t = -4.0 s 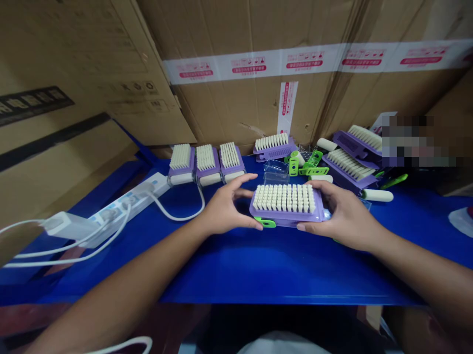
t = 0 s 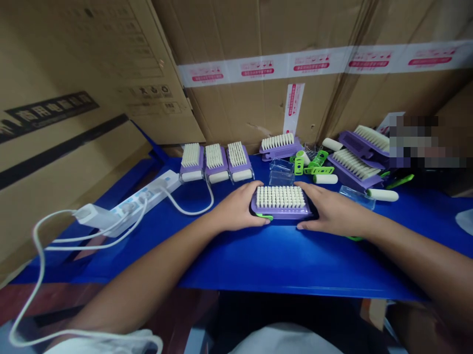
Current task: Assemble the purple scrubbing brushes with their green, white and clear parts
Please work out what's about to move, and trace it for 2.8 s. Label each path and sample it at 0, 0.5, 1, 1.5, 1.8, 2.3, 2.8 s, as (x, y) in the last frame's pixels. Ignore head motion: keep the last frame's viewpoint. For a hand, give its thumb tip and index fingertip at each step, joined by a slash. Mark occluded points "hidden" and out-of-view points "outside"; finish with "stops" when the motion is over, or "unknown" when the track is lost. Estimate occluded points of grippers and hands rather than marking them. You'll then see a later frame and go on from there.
purple scrubbing brush with white bristles: (282, 202) (285, 209) (285, 208) (285, 210) (285, 208) (286, 210) (293, 198)
green plastic clip: (264, 216) (265, 225) (264, 224) (259, 223) (261, 221) (264, 223) (249, 193)
left hand: (268, 222)/(265, 189) (266, 235)/(271, 195) (267, 232)/(269, 182) (269, 237)/(272, 188) (270, 234)/(272, 185) (272, 233)/(269, 183) (264, 212)/(255, 178)
right hand: (300, 225)/(294, 184) (302, 227)/(293, 199) (302, 227)/(293, 202) (298, 229)/(291, 199) (299, 228)/(294, 203) (299, 229)/(298, 207) (303, 220)/(311, 203)

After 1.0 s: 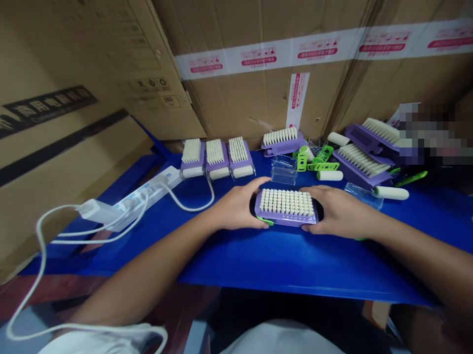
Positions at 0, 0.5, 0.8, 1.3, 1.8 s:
purple scrubbing brush with white bristles: (287, 206) (287, 207) (287, 205) (288, 207) (295, 196)
green plastic clip: (265, 221) (260, 220) (262, 218) (265, 220) (251, 190)
left hand: (268, 229)/(271, 178) (270, 234)/(274, 185) (271, 232)/(274, 182) (273, 231)/(271, 179) (266, 209)/(256, 174)
right hand: (304, 225)/(296, 199) (300, 227)/(293, 196) (301, 226)/(296, 200) (301, 227)/(300, 204) (306, 217)/(315, 200)

